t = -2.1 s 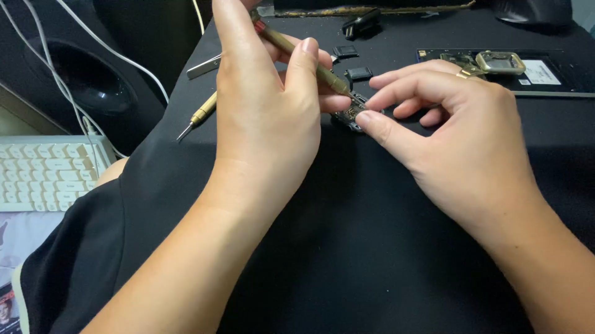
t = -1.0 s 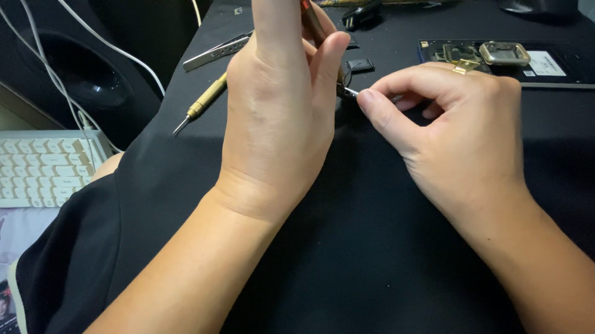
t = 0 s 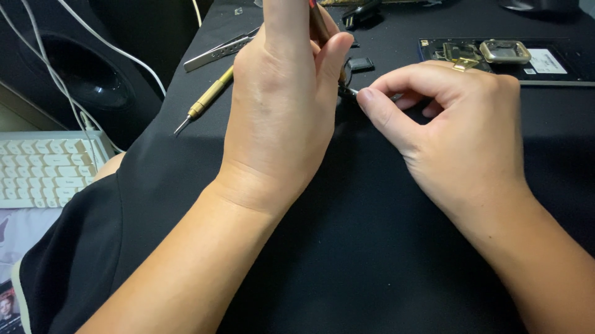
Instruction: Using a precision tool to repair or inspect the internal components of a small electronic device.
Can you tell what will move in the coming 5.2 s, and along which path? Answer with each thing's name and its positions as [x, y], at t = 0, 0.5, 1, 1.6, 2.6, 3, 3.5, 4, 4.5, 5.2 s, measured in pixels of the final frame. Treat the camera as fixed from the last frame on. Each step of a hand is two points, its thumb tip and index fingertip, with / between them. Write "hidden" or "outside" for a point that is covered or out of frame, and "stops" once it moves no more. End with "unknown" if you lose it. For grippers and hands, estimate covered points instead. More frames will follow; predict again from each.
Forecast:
brass precision screwdriver with red band: [324, 37] [329, 39] [342, 36] [339, 32] [335, 35] [339, 32] [338, 27] [340, 32] [336, 34] [321, 30]
left hand: [339, 39]/[319, 25] [341, 38]/[323, 27] [351, 28]/[327, 43] [338, 37]/outside [340, 52]/outside [341, 49]/outside [350, 35]/outside [359, 54]/outside [344, 46]/outside [333, 32]/outside
right hand: [365, 92]/[367, 106] [365, 92]/[367, 106] [368, 94]/[367, 106] [366, 96]/[366, 107] [365, 93]/[365, 108] [366, 93]/[364, 106] [362, 93]/[371, 117] stops

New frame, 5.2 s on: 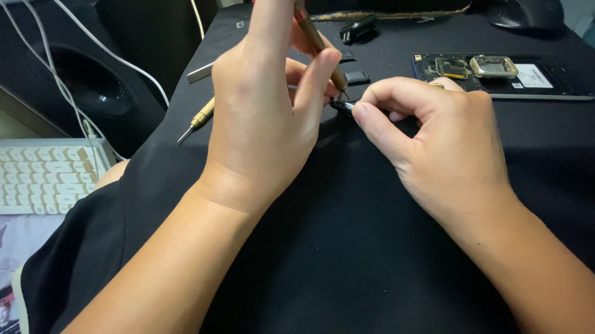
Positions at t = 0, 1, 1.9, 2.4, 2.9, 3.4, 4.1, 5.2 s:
brass precision screwdriver with red band: [320, 49] [309, 61] [315, 66] [324, 71] [329, 62] [296, 44] [195, 56] [204, 40]
left hand: [330, 50]/[313, 5] [322, 56]/[306, 9] [323, 62]/[319, 9] [340, 65]/[350, 24] [318, 79]/outside [295, 33]/[282, 15] [197, 44]/[171, 27] [204, 29]/[176, 1]
right hand: [359, 108]/[365, 124] [349, 128]/[357, 122] [354, 119]/[358, 116] [354, 115]/[366, 113] [358, 115]/[393, 86] [359, 116]/[392, 93] [346, 133]/[362, 108] [343, 137]/[372, 92]

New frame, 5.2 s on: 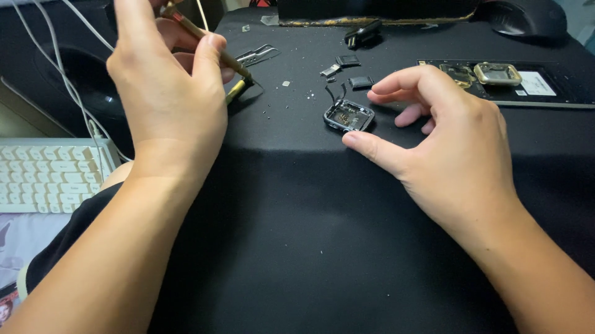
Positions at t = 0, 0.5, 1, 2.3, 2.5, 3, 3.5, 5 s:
brass precision screwdriver with red band: [212, 45] [285, 59] [194, 49] [300, 68] [303, 69] [304, 71] [304, 72] [321, 62]
left hand: [212, 35]/[186, 7] [280, 51]/[254, 11] [188, 42]/[167, 7] [293, 65]/[278, 17] [297, 63]/[282, 18] [296, 66]/[281, 18] [294, 65]/[282, 20] [317, 60]/[312, 18]
right hand: [347, 142]/[376, 98] [360, 118]/[368, 97] [364, 116]/[372, 99] [363, 116]/[366, 107] [367, 114]/[370, 116] [366, 115]/[372, 121] [364, 115]/[371, 121] [340, 134]/[385, 78]

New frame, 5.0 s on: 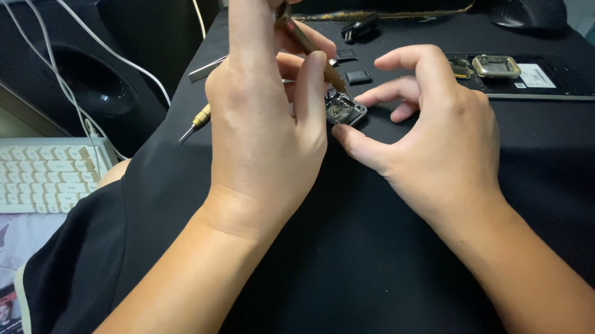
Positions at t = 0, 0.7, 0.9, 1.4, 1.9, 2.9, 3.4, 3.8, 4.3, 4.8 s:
brass precision screwdriver with red band: [315, 57] [318, 60] [323, 66] [334, 67] [324, 64] [333, 67] [324, 69] [334, 59] [349, 66] [338, 69]
open dark smartwatch case: [343, 109] [342, 109] [347, 110] [351, 106] [352, 102] [354, 107] [350, 107] [352, 107] [358, 106] [363, 110]
left hand: [312, 54]/[305, 11] [312, 65]/[310, 5] [320, 75]/[328, 20] [328, 74]/[357, 29] [360, 58]/[350, 45] [353, 57]/[344, 56] [338, 84]/[335, 75] [339, 59]/[346, 53] [324, 59]/[378, 34] [351, 66]/[363, 45]
right hand: [337, 130]/[382, 72] [343, 130]/[375, 83] [343, 131]/[374, 83] [339, 114]/[374, 86] [345, 112]/[376, 93] [339, 118]/[383, 93] [339, 118]/[381, 96] [341, 119]/[385, 95] [348, 122]/[383, 96] [348, 124]/[382, 97]

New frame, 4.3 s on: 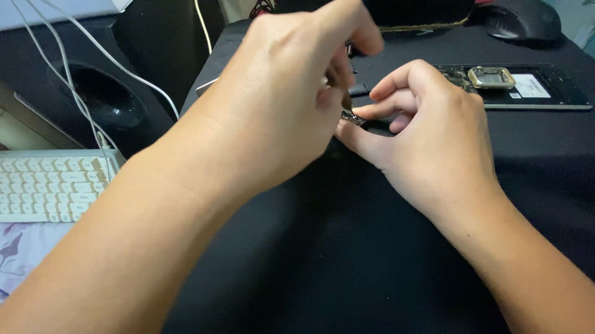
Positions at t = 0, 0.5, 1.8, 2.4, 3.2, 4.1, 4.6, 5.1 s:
brass precision screwdriver with red band: [338, 82] [328, 85] [196, 83] [197, 99] [222, 91] [285, 107] stops
open dark smartwatch case: [351, 117] [356, 121] [332, 116] [339, 121] stops
left hand: [315, 75]/[363, 53] [341, 81]/[351, 63] [194, 65]/[189, 35] [190, 84]/[197, 61] [224, 75]/[209, 43] [268, 103]/[278, 56] [271, 104]/[282, 55] [275, 98]/[279, 55]
right hand: [342, 131]/[375, 107] [343, 133]/[374, 108] [340, 118]/[376, 102] [336, 137]/[371, 103] [346, 121]/[360, 104] [344, 128]/[350, 127] [344, 131]/[350, 128] [345, 133]/[353, 129]

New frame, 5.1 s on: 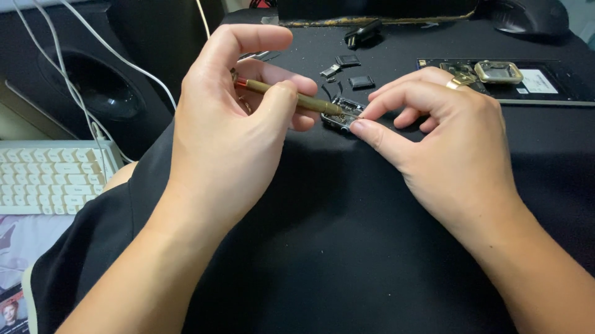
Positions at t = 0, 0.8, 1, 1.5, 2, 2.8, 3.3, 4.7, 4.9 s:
brass precision screwdriver with red band: [294, 98] [287, 94] [301, 93] [317, 92] [317, 92] [316, 89] [275, 75] [226, 36] [257, 44]
open dark smartwatch case: [344, 115] [344, 116] [348, 114] [357, 115] [358, 115] [360, 117] [345, 116] stops
left hand: [283, 89]/[289, 44] [280, 90]/[280, 46] [301, 94]/[306, 48] [325, 97]/[341, 51] [326, 97]/[343, 49] [326, 97]/[345, 42] [267, 66]/[258, 24] [225, 13]/[224, 24] [265, 32]/[234, 16]
right hand: [353, 128]/[362, 124] [343, 130]/[381, 92] [346, 123]/[390, 88] [344, 119]/[389, 90] [343, 120]/[390, 91] [344, 120]/[391, 92] [344, 128]/[389, 90] [346, 134]/[388, 95] [348, 135]/[385, 95]

